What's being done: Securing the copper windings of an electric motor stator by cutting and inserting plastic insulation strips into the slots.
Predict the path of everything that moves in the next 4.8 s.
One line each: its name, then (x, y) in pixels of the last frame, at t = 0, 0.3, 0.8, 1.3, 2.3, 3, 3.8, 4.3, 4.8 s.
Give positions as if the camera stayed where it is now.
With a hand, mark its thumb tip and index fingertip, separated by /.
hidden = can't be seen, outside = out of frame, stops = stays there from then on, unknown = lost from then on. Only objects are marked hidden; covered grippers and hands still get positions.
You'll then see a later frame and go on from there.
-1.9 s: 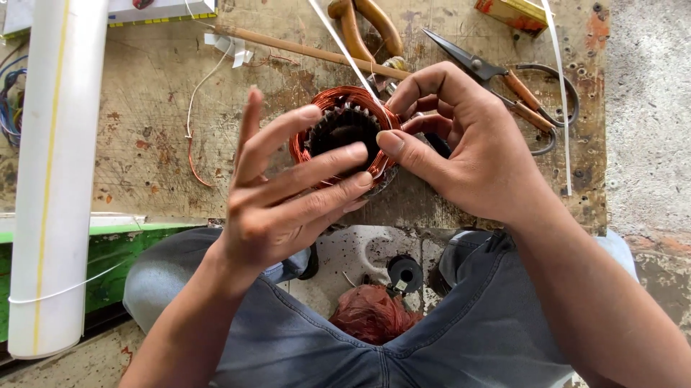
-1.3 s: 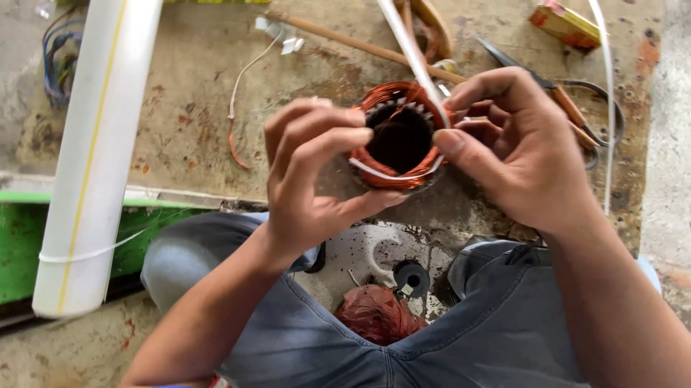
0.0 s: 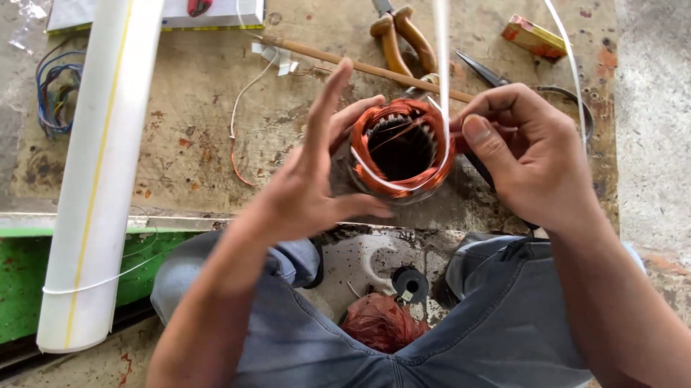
motor stator with copper windings: (402, 149) (407, 145) (404, 145) (395, 141) (400, 143) (397, 142) (399, 140) (393, 142) (385, 138)
white plastic insulation strip: (445, 92) (467, 105) (467, 136) (445, 161) (430, 169) (422, 166) (441, 124) (436, 106) (423, 95)
left hand: (392, 214)/(335, 76) (417, 208)/(380, 139) (403, 195)/(396, 140) (413, 188)/(400, 175) (415, 175)/(400, 183) (411, 175)/(397, 184) (413, 169)/(399, 160) (418, 171)/(363, 98) (412, 172)/(351, 72)
right hand: (464, 130)/(461, 122) (466, 144)/(478, 124) (451, 155)/(453, 122) (440, 169)/(437, 148) (445, 171)/(431, 147) (434, 155)/(429, 143) (415, 160)/(420, 149) (446, 127)/(453, 117) (426, 132)/(438, 124)

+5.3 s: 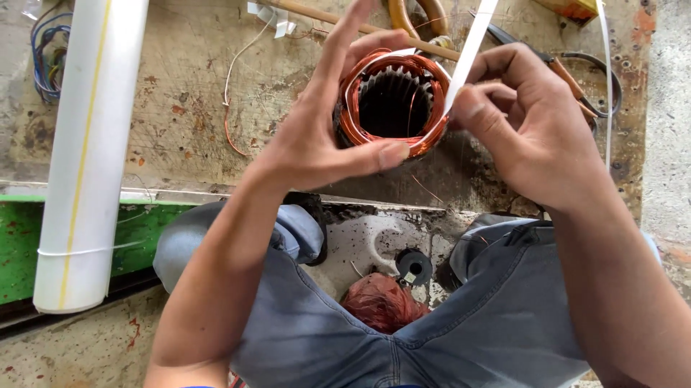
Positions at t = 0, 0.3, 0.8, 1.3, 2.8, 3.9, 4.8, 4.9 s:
motor stator with copper windings: (394, 103) (399, 101) (404, 105) (406, 110) (393, 147) (412, 113) (413, 105) (411, 104)
white plastic insulation strip: (460, 73) (468, 63) (478, 58) (487, 103) (524, 41) (508, 100) stops
left hand: (402, 152)/(365, 3) (405, 136)/(376, 30) (395, 137)/(396, 41) (400, 150)/(406, 44) (397, 156)/(392, 92) (329, 73)/(394, 16) (400, 49)/(442, 40) (397, 50)/(439, 42)
right hand: (457, 99)/(462, 79) (452, 109)/(463, 65) (443, 114)/(451, 62) (467, 63)/(463, 55) (354, 97)/(315, 96) (435, 37)/(427, 29) (543, 61)/(523, 56) (596, 66)/(578, 62)

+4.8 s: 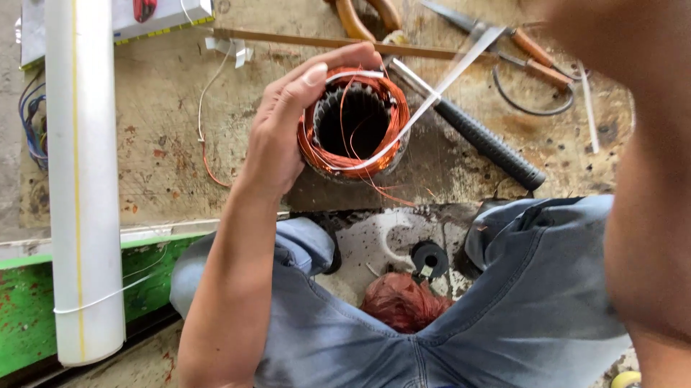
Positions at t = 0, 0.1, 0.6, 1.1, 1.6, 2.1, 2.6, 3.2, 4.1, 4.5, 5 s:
white plastic insulation strip: (434, 97) (434, 97) (434, 97) (434, 97) (434, 97) (434, 97) (434, 97) (434, 97) (434, 97) (434, 97) (411, 125)
long wooden stick: (351, 45) (351, 45) (353, 51) (408, 121) (509, 250) (499, 262) (467, 272) (430, 279) (432, 55) outside (520, 33)
left hand: (323, 75)/(371, 54) (323, 76)/(368, 55) (324, 82)/(372, 67) (321, 80)/(374, 65) (323, 81)/(373, 66) (322, 83)/(373, 69) (323, 83)/(372, 70) (320, 80)/(371, 70) (319, 82)/(371, 63) (283, 95)/(317, 41) (395, 176)/(347, 148)
right hand: (485, 49)/(464, 48) (542, 42)/(524, 41) (436, 70)/(428, 47) outside/(530, 5) (394, 184)/(371, 150) (360, 188)/(347, 145) (347, 195)/(347, 150) (335, 199)/(338, 154) (677, 12)/outside (481, 30)/outside (421, 126)/(414, 110)

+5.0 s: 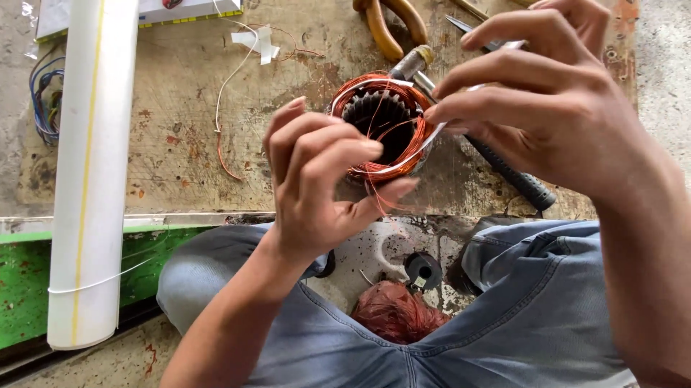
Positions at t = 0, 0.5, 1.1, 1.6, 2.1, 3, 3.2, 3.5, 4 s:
motor stator with copper windings: (382, 127) (369, 124) (366, 120) (364, 120) (367, 120) (367, 119) (368, 121) (358, 120) (358, 116)
white plastic insulation strip: (438, 128) (417, 147) (398, 150) (398, 150) (398, 152) (455, 122) (447, 126) (435, 126) (429, 113)
left hand: (412, 178)/(371, 146) (361, 188)/(340, 133) (379, 176)/(377, 162) (379, 172)/(374, 157) (380, 175)/(375, 157) (391, 189)/(376, 159) (389, 177)/(371, 145) (401, 192)/(293, 76) (357, 138)/(331, 53)
right hand: (442, 132)/(436, 116) (436, 140)/(419, 140) (417, 145)/(398, 138) (414, 147)/(399, 133) (416, 146)/(400, 140) unknown

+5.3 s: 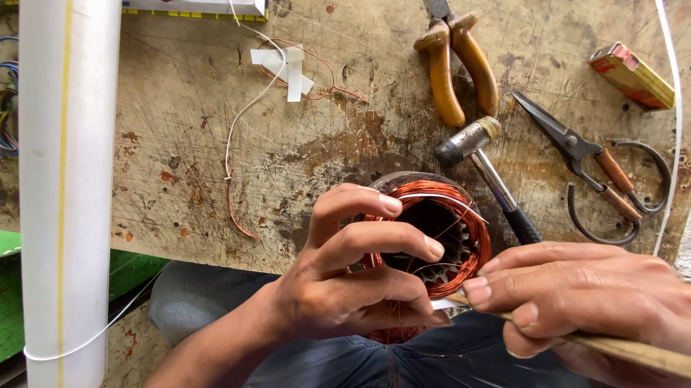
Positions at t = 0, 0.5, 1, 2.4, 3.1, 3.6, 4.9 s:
motor stator with copper windings: (425, 235) (426, 235) (428, 235) (441, 251) (455, 265) (447, 253) (456, 259)
white plastic insulation strip: (446, 304) (444, 303) (443, 303) (538, 300) (532, 297) (541, 311) (525, 261)
long wooden stick: (626, 351) (456, 298) (455, 298) hidden outside (518, 350) outside
left hand: (440, 319)/(427, 305) (434, 323)/(425, 303) (433, 319)/(427, 300) (455, 302)/(432, 310) (462, 315)/(420, 318) (449, 295)/(419, 308) (455, 297)/(420, 308)
right hand: (537, 341)/(516, 315) (503, 368)/(503, 344) (508, 360)/(501, 338) (572, 332)/(560, 241) (546, 294)/(541, 291) (536, 343)/(547, 327) (522, 256)/(543, 241)

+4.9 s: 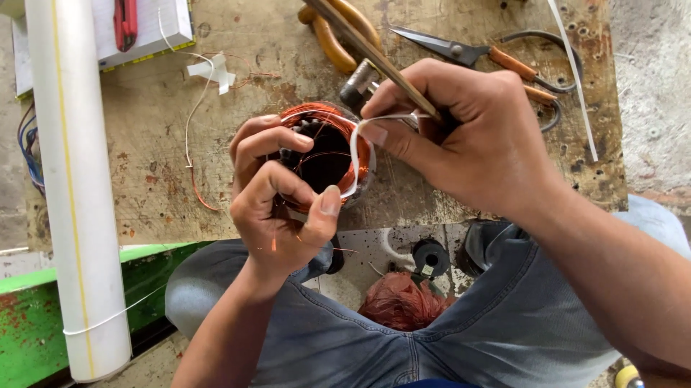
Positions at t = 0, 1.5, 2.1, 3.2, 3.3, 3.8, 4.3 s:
motor stator with copper windings: (323, 154) (298, 166) (303, 159) (297, 160) (296, 161) (291, 168) (290, 173)
white plastic insulation strip: (360, 129) (363, 144) (354, 195) (349, 177) (347, 181) (329, 195) (318, 209)
long wooden stick: (369, 52) (636, 55) (412, 222) (439, 203) (438, 210) (425, 253) (413, 240)
left hand: (330, 186)/(310, 206) (361, 213)/(230, 115) (317, 212)/(302, 201) (300, 205)/(302, 194) (294, 206)/(301, 194) (287, 211)/(295, 204) (290, 219)/(296, 211)
right hand: (362, 130)/(375, 112) outside/(683, 80) (452, 244)/(437, 220) (366, 215)/(366, 209) (367, 225)/(365, 216) (354, 241)/(350, 229) (341, 226)/(342, 220)

